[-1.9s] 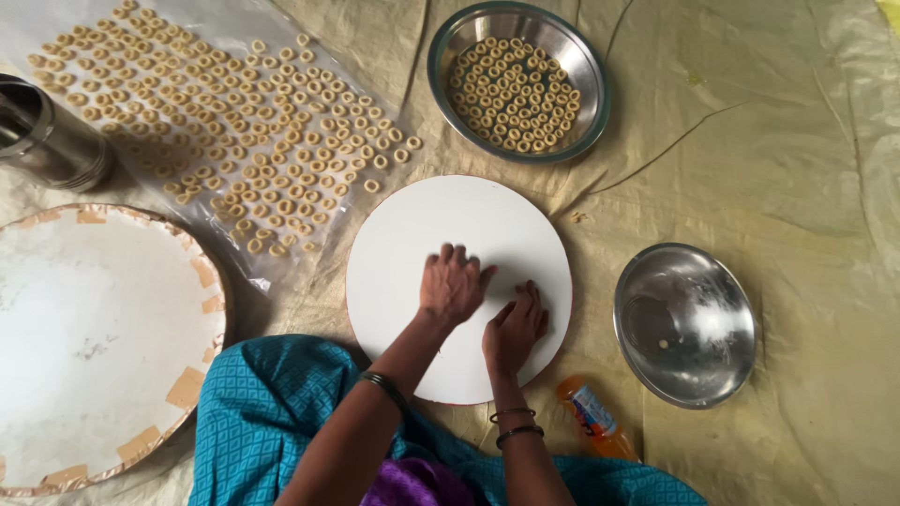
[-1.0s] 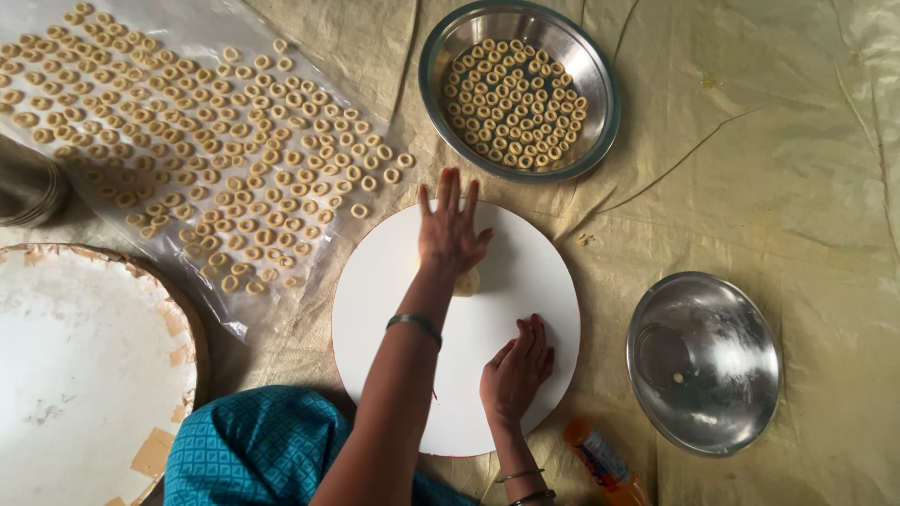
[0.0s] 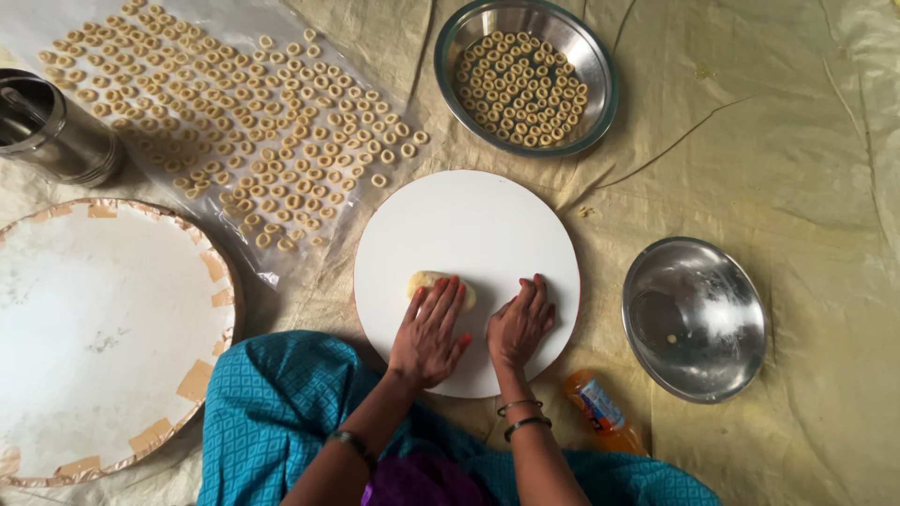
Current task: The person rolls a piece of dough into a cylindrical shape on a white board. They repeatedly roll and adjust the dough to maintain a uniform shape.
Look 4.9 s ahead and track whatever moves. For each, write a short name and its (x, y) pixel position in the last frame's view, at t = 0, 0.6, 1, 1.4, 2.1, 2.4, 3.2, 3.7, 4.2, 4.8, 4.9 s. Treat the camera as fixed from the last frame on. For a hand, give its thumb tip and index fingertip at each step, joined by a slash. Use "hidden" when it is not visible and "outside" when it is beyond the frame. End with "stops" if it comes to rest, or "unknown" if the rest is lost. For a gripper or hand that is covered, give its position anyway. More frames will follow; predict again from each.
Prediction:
piece of pale dough: (442, 291) (461, 232) (455, 247) (451, 280) (463, 255) (463, 234) (455, 293) (467, 266) (470, 252) (456, 294) (459, 290)
left hand: (468, 337)/(457, 285) (516, 206)/(498, 155) (512, 248)/(496, 196) (490, 325)/(476, 272) (500, 223)/(479, 175) (509, 180)/(485, 130) (477, 319)/(452, 260) (491, 255)/(472, 209) (486, 216)/(464, 174) (467, 329)/(446, 273) (474, 318)/(448, 263)

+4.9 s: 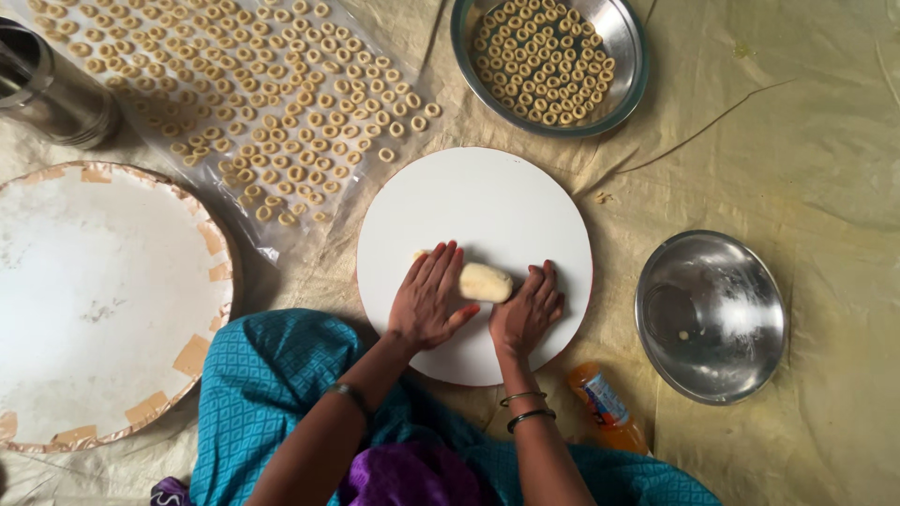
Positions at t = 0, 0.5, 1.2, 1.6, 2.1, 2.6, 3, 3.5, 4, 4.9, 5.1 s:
piece of pale dough: (465, 277) (483, 220) (472, 262) (486, 222) (478, 245) (474, 248) (484, 219) (478, 252) (469, 269) (478, 258) (464, 281)
left hand: (479, 306)/(455, 248) (517, 174)/(492, 125) (527, 294)/(527, 248) (568, 210)/(556, 155) (541, 265)/(533, 217) (533, 277)/(521, 231) (566, 197)/(539, 145) (535, 281)/(533, 234) (518, 296)/(517, 249) (531, 280)/(529, 232) (492, 325)/(513, 288)
right hand: (508, 287)/(531, 268) (522, 288)/(533, 269) (545, 286)/(553, 275) (542, 286)/(552, 272) (545, 287)/(557, 274) (544, 286)/(553, 274) (533, 283)/(547, 272) (543, 288)/(556, 275) stops

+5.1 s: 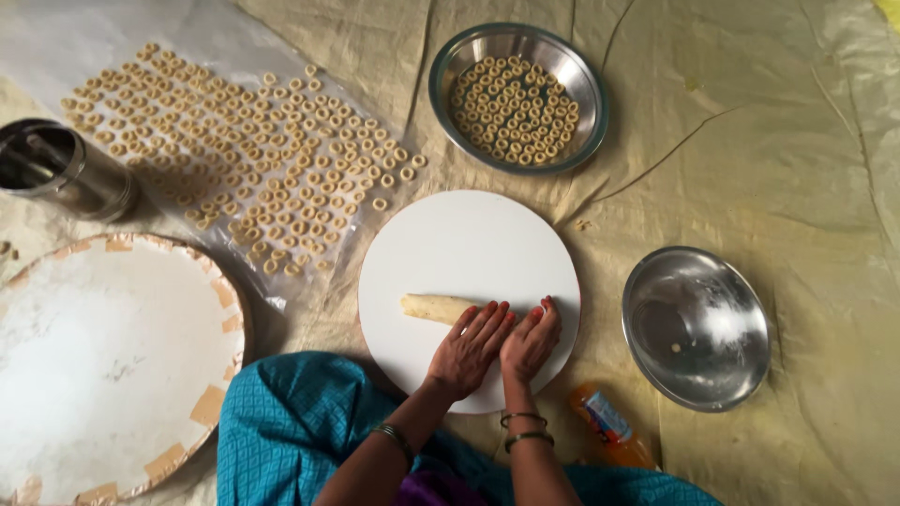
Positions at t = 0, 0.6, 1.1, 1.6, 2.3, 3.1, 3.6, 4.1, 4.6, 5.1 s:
piece of pale dough: (460, 312) (470, 256) (464, 295) (466, 281) (468, 287) (470, 253) (468, 297) (470, 280) (468, 271) (466, 293)
left hand: (490, 352)/(506, 314) (531, 234)/(517, 188) (515, 325)/(519, 283) (536, 289)/(518, 248) (534, 296)/(512, 255) (511, 218)/(481, 175) (505, 320)/(475, 270) (484, 266)/(456, 228) (487, 256)/(454, 217) (453, 297)/(427, 258)

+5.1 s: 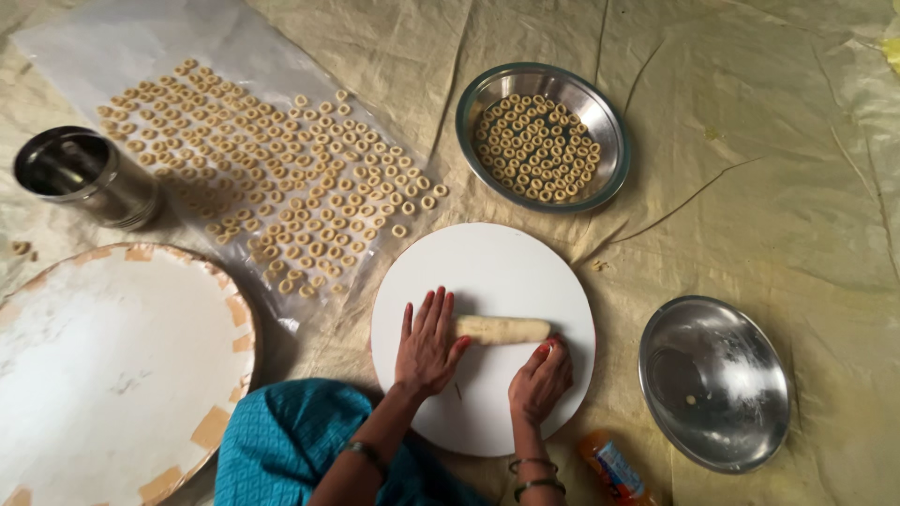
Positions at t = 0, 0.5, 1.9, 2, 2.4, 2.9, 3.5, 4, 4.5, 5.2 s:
piece of pale dough: (481, 329) (486, 288) (484, 305) (481, 326) (482, 318) (481, 294) (489, 331) (490, 326) (484, 291) (492, 319)
left hand: (468, 333)/(443, 290) (485, 253)/(457, 212) (480, 308)/(474, 268) (479, 345)/(474, 301) (526, 343)/(516, 297) (533, 292)/(516, 247) (468, 336)/(420, 305) (469, 335)/(425, 304) (466, 333)/(423, 305) (455, 337)/(422, 306)
right hand: (543, 345)/(552, 338) (542, 344)/(548, 338) (545, 343)/(560, 334) (545, 344)/(559, 337) (548, 347)/(563, 338) (548, 347)/(563, 337) (547, 343)/(563, 337) (517, 323)/(540, 295) (518, 260)/(538, 235) (454, 320)/(470, 286)

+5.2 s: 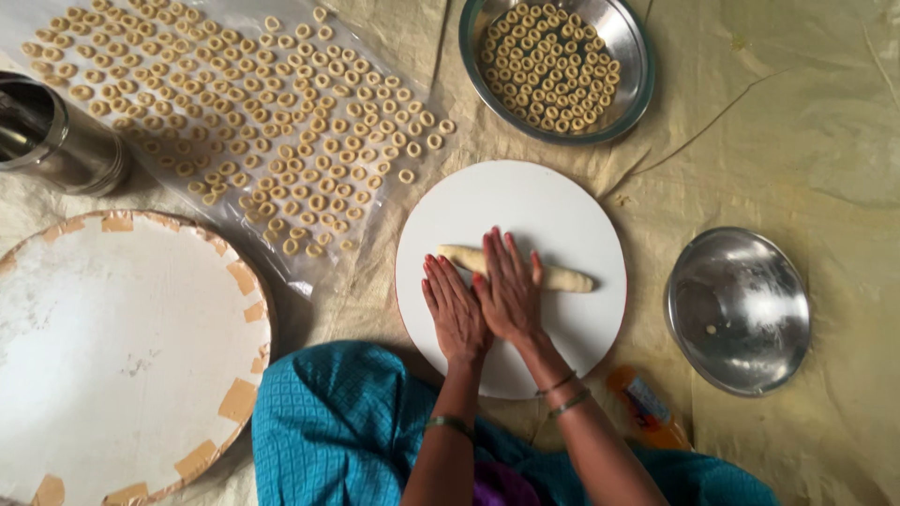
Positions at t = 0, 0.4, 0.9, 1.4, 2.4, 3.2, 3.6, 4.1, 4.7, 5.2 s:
piece of pale dough: (516, 268) (521, 234) (514, 278) (511, 270) (567, 213) (511, 260) (495, 292) (487, 296) (534, 251) (511, 249)
left hand: (478, 289)/(440, 259) (471, 288)/(440, 259) (449, 272)/(419, 253) (401, 229)/(411, 222) (448, 210)/(457, 210) stops
right hand: (477, 273)/(490, 235) (484, 185)/(506, 151) (474, 291)/(482, 253) (439, 262)/(459, 228) (659, 156)/(612, 180) (551, 206)/(532, 213) (499, 265)/(501, 236) (458, 286)/(477, 270) (541, 229)/(546, 217) (539, 210)/(529, 194)

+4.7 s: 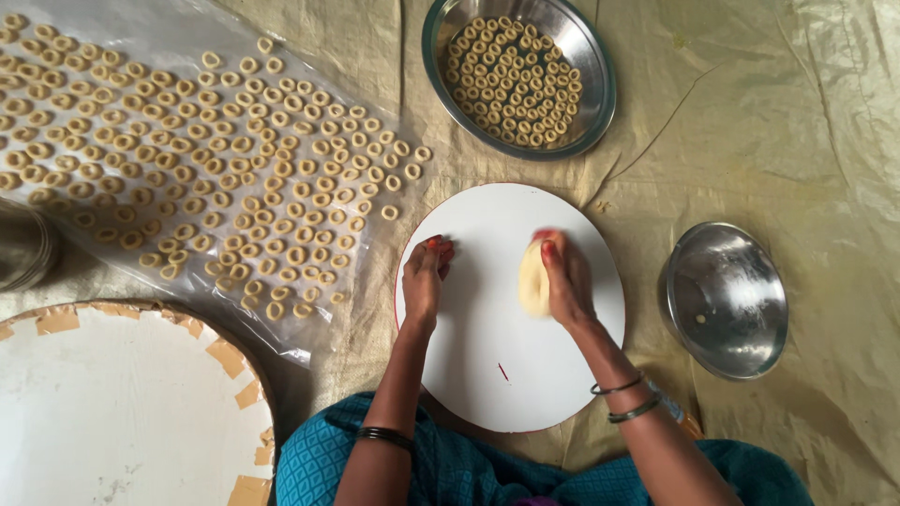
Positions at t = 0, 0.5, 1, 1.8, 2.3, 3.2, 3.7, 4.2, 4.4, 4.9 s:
piece of pale dough: (539, 277) (514, 277) (529, 300) (523, 283) (513, 249) (529, 317) (515, 261) (523, 317) (524, 325) (523, 246)
right hand: (546, 254)/(543, 239) (540, 235)/(522, 218) (485, 311)/(492, 264) (466, 282)/(477, 235) (451, 204)/(462, 166) (467, 337)/(476, 295) (487, 186)/(473, 172) (518, 347)/(539, 295) (519, 374)/(542, 324) (520, 188)/(549, 151)

